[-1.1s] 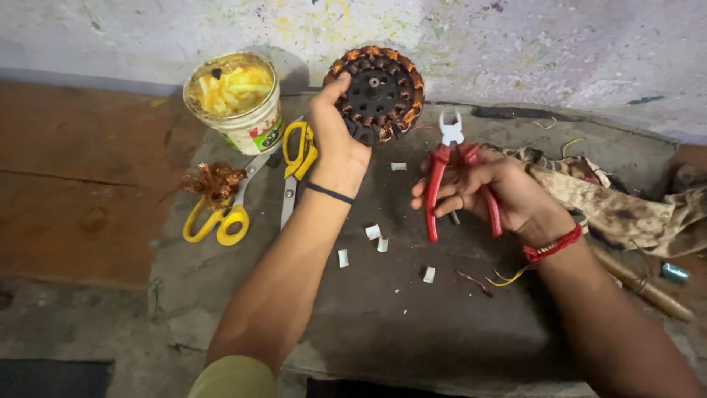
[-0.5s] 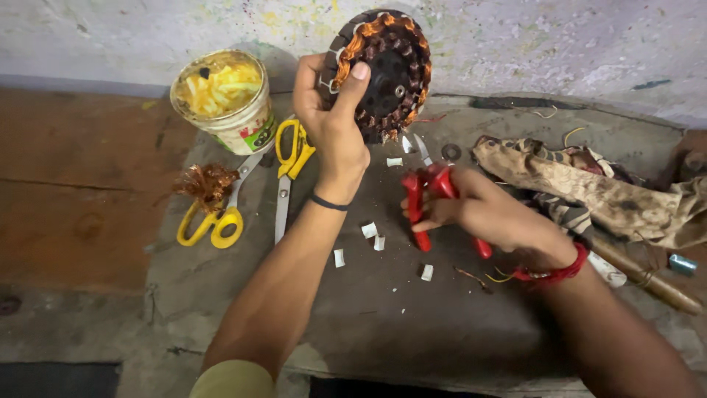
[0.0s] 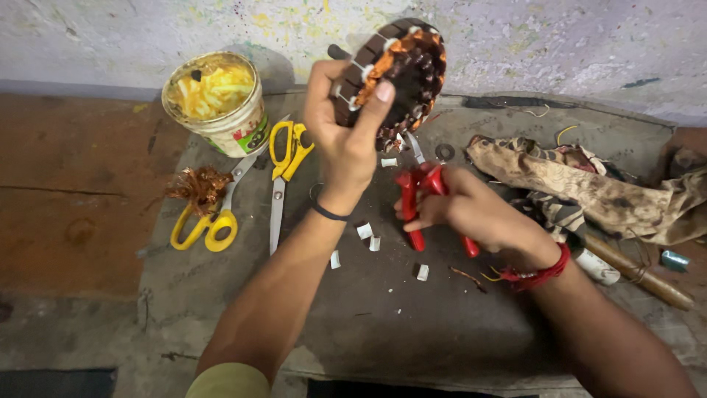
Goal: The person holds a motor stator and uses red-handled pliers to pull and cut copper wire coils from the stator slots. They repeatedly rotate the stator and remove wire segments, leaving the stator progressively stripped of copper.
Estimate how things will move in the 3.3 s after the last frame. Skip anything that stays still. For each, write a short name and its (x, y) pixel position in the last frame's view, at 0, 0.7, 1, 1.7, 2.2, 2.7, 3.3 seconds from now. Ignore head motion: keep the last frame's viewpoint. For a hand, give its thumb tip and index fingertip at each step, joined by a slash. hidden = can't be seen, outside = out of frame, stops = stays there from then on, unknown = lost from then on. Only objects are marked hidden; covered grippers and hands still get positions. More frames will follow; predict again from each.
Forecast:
round motor stator with copper coils: (391, 82) (392, 80) (367, 94) (435, 130) (431, 127) (434, 127) (398, 119)
red-handled pliers: (430, 191) (425, 188) (450, 172) (488, 135) (510, 121) (517, 123) (498, 161)
left hand: (383, 86)/(363, 83) (387, 82)/(364, 75) (362, 67)/(344, 74) (417, 114)/(439, 88) (432, 127)/(408, 82) (441, 120)/(408, 90) (406, 108)/(365, 100)
right hand: (425, 209)/(409, 198) (435, 214)/(405, 197) (457, 188)/(428, 170) (460, 124)/(465, 129) (496, 119)/(494, 112) (501, 111)/(492, 122) (504, 121)/(516, 106)

